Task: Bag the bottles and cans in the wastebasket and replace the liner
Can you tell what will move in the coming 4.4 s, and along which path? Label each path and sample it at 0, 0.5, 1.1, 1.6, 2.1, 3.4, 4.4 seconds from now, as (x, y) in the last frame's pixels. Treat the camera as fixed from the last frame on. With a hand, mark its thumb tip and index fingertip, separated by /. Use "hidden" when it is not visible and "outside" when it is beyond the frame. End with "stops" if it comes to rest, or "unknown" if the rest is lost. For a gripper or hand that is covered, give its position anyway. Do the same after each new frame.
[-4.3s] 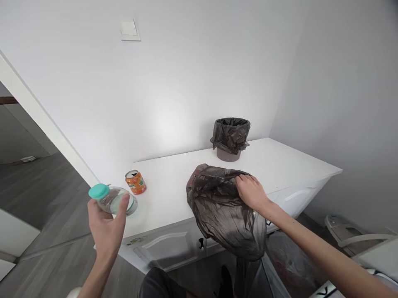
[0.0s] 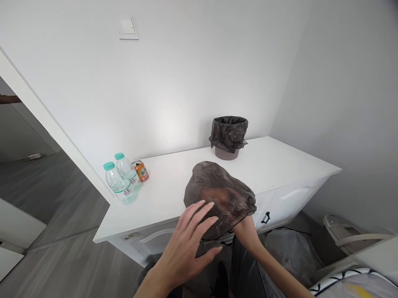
dark plastic trash bag: (218, 195) (219, 193) (214, 197) (214, 197) (214, 197) (222, 201) (206, 194)
orange soda can: hidden (246, 230) (171, 216) (111, 210) (114, 206) stops
left hand: (211, 239)/(218, 220) (213, 232)/(215, 200) (176, 234)/(175, 210) (128, 214)/(107, 210) (135, 210)/(102, 207) (215, 173)/(215, 168) (184, 165)/(188, 152)

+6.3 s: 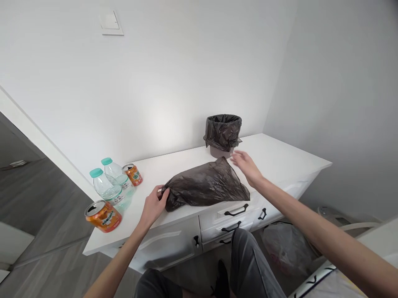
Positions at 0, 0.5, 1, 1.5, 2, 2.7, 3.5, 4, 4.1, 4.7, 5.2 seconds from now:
dark plastic trash bag: (205, 185) (200, 181) (196, 195) (214, 184) (209, 183) (206, 185) (209, 187) (222, 171) (230, 167) (241, 163) (242, 159)
left hand: (171, 190)/(169, 192) (185, 197)/(187, 185) (160, 225)/(171, 208) (202, 200)/(208, 186) (202, 204)/(204, 185) (210, 191)/(213, 180) (193, 195)/(197, 184) (185, 192)/(185, 181) (185, 192)/(185, 182) (185, 192)/(184, 183) (184, 194)/(184, 185)
right hand: (228, 159)/(225, 156) (200, 183)/(202, 173) (208, 193)/(206, 176) (212, 181)/(206, 180) (213, 211)/(206, 188) (218, 183)/(213, 169) (204, 191)/(203, 181) (216, 180)/(215, 173) (226, 175)/(224, 169) (241, 173)/(237, 164) (222, 134)/(223, 122)

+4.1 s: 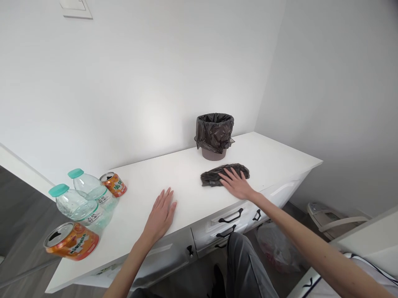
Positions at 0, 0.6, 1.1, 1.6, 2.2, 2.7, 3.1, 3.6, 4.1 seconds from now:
dark plastic trash bag: (224, 175) (235, 169) stops
clear bottle with teal cap: (91, 186) (91, 186) (91, 186) (91, 186) (91, 186) (91, 186) (98, 193) (99, 175) (155, 133)
small mauve wastebasket: (215, 139) (215, 139) (214, 139) (201, 145) (177, 171) stops
dark translucent bin liner: (215, 131) (215, 131) (212, 131) (198, 137) (175, 161) stops
left hand: (175, 205)/(174, 191) (175, 205)/(174, 193) (173, 206)/(173, 195) (174, 207)/(173, 196) (147, 217)/(148, 201) unknown
right hand: (220, 182)/(217, 174) (236, 177)/(231, 168) (214, 137)/(214, 124) (202, 134)/(203, 129) (204, 156)/(201, 148) (214, 182)/(210, 183) (214, 185)/(209, 186) stops

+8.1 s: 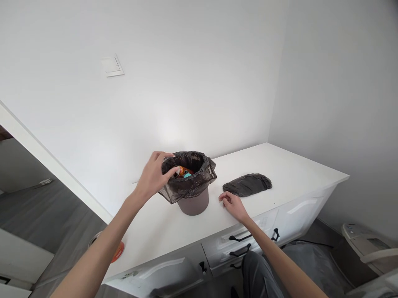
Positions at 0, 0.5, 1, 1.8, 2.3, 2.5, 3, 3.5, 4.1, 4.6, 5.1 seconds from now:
orange soda can: (116, 250) hidden hidden (184, 169) (184, 169) hidden hidden hidden hidden hidden hidden
dark translucent bin liner: (189, 179) (189, 179) (189, 179) (184, 179) (179, 163) (179, 159) (184, 151) (186, 145) (184, 144) stops
right hand: (224, 200)/(220, 200) (224, 200)/(220, 200) (224, 200)/(220, 200) (218, 172)/(215, 180) (207, 140)/(211, 138) (214, 137)/(219, 134) (213, 137)/(215, 133) (214, 137)/(217, 134) (206, 134)/(210, 132) (196, 129)/(199, 126) (191, 128)/(192, 123)

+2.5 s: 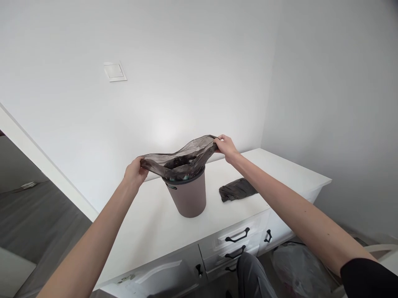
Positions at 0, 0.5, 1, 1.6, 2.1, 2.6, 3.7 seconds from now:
dark translucent bin liner: (180, 162) (185, 155) (186, 150) (184, 148) (182, 148) (184, 150) (186, 150)
right hand: (213, 142)/(217, 140) (211, 142)/(213, 139) (212, 142)/(215, 139) (205, 139)/(209, 138) (196, 134)/(199, 132) (191, 133)/(193, 129) (188, 139)/(192, 136)

